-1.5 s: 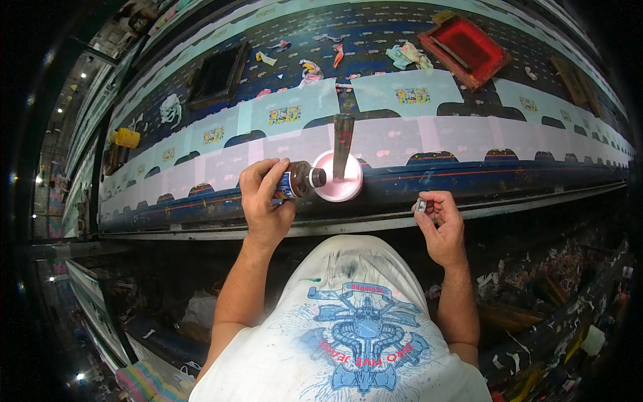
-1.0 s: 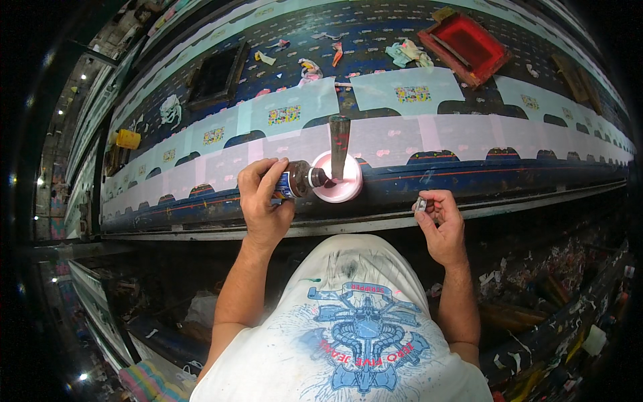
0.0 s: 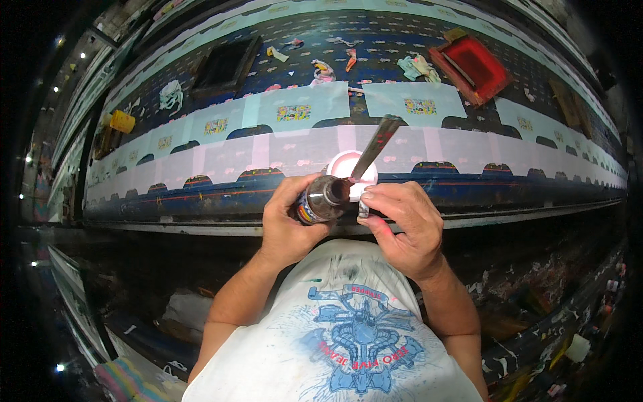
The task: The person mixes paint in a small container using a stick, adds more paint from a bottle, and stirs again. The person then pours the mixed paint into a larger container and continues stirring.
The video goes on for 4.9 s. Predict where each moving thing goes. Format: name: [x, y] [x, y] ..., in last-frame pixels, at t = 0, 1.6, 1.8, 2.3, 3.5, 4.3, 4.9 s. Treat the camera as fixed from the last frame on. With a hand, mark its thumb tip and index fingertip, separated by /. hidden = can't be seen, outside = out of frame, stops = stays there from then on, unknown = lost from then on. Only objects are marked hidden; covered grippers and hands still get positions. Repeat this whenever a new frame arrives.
dark pigment bottle with blue label: [320, 200] [300, 176] [287, 107] [287, 56] [281, 62] stops
small silver bottle cap: [364, 208] [320, 167] [295, 95] [289, 50] [275, 49] stops
white plastic paint jar: [353, 175] [353, 175] [353, 175] [353, 175] [357, 176] [351, 199] [350, 200]
long flat stirring stick: [374, 148] [374, 148] [374, 148] [374, 148] [359, 163] [346, 191] [343, 209]
left hand: [328, 221]/[322, 177] [316, 195]/[306, 156] [311, 125]/[291, 98] [302, 70]/[283, 56] [369, 202]/[347, 152] [357, 222]/[347, 176] [358, 223]/[348, 177]
right hand: [367, 218]/[367, 197] [355, 230]/[353, 197] [419, 229]/[422, 204] [438, 207]/[442, 186] [392, 166]/[364, 159] [381, 200]/[354, 193] [381, 218]/[352, 218]

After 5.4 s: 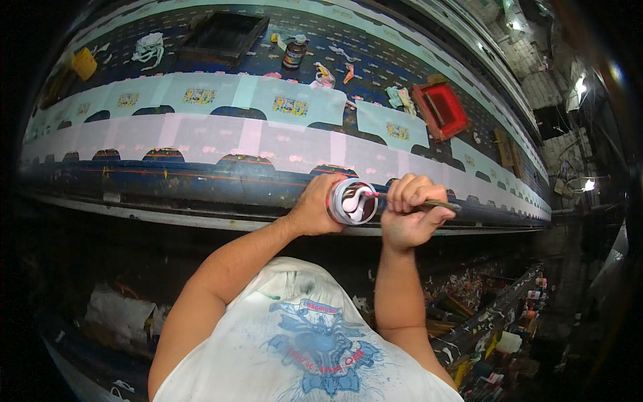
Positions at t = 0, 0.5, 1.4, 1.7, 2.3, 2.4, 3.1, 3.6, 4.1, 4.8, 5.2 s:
long flat stirring stick: [410, 201] [397, 211] [403, 199] [403, 199] [404, 205] [403, 199] [400, 202] [400, 207] [396, 206] [392, 210] [399, 206]
right hand: [456, 214]/[415, 200] [439, 216]/[394, 212] [444, 210]/[404, 197] [445, 208]/[403, 199] [448, 210]/[405, 205] [444, 211]/[404, 198] [442, 214]/[398, 203] [448, 211]/[403, 208] [444, 217]/[396, 207] [439, 213]/[393, 208] [449, 204]/[402, 207]

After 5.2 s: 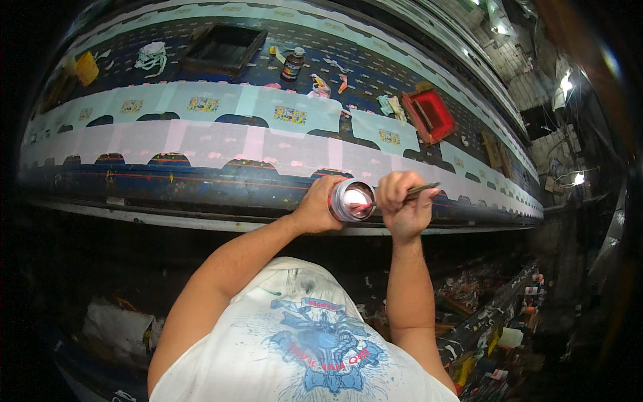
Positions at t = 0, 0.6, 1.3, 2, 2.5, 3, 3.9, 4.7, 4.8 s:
right hand: [442, 191]/[400, 199] [436, 199]/[391, 204] [441, 202]/[397, 206] [443, 201]/[400, 204] [443, 205]/[400, 198] [443, 195]/[401, 199] [436, 199]/[391, 203] [447, 198]/[405, 199] [441, 207]/[396, 199]

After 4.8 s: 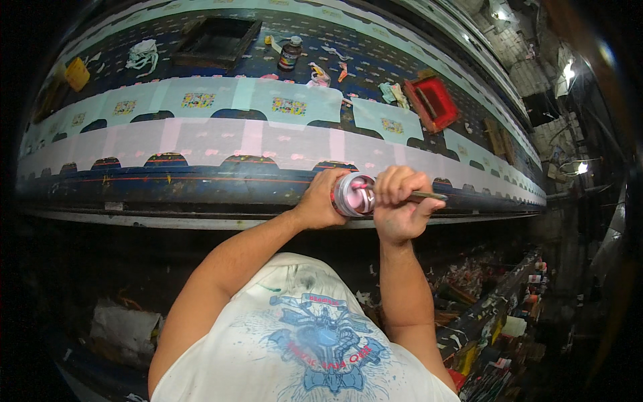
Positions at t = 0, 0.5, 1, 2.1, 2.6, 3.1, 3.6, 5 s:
long flat stirring stick: [403, 191] [410, 193] [417, 193] [407, 197] [424, 193] [411, 194] [410, 183] [404, 193]
right hand: [449, 205]/[402, 195] [456, 201]/[410, 198] [459, 198]/[425, 190] [451, 198]/[412, 192] [511, 211]/[474, 192] [458, 194]/[412, 197] [458, 191]/[409, 186] [448, 192]/[402, 198]

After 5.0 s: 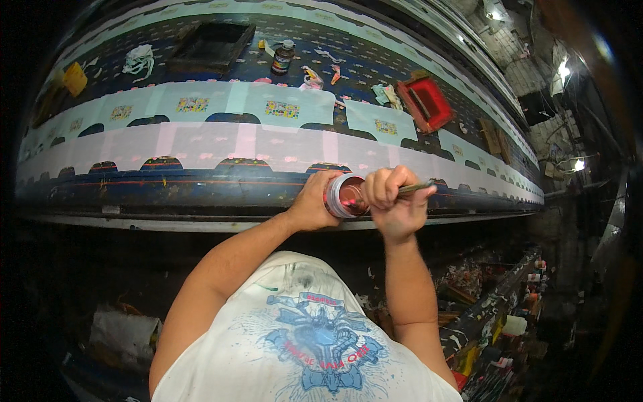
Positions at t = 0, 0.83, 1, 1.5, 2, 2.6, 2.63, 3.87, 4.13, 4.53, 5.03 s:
long flat stirring stick: [395, 192] [402, 187] [403, 189] [398, 192] [405, 184] [405, 188] [404, 188] [422, 193] [417, 190] [421, 192] [407, 196]
right hand: [440, 190]/[394, 197] [447, 195]/[401, 190] [448, 186]/[402, 195] [442, 198]/[392, 197] [446, 187]/[401, 190] [446, 194]/[399, 197] [445, 197]/[396, 198] [486, 193]/[458, 193] [490, 192]/[458, 191] [490, 197]/[459, 195] [453, 197]/[423, 193]

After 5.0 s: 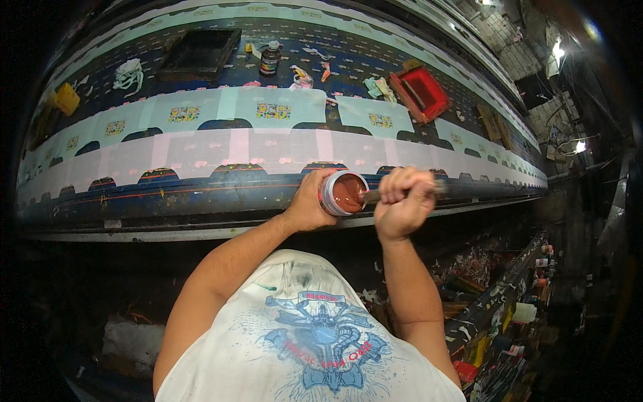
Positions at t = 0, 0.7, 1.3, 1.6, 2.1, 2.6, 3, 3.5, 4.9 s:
white plastic paint jar: [344, 192] [343, 193] [342, 194] [336, 190] [346, 181] [413, 217] [453, 227] [489, 210] [526, 211]
long flat stirring stick: [400, 191] [414, 184] [394, 184] [388, 175] [383, 140] [428, 171] [467, 194] [499, 193] [534, 203]
left hand: [336, 217]/[335, 172] [337, 217]/[334, 171] [337, 217]/[334, 171] [336, 215]/[330, 170] [353, 213]/[349, 164] [414, 235]/[416, 199] [453, 243]/[453, 214] [487, 222]/[491, 204] [525, 217]/[527, 208]
right hand: [447, 188]/[416, 186] [501, 173]/[476, 171] [425, 170]/[403, 169] [416, 207]/[416, 194] [391, 243]/[397, 235] [429, 263]/[435, 256] [458, 272]/[461, 267] [477, 262]/[479, 259] [527, 242]/[528, 241]

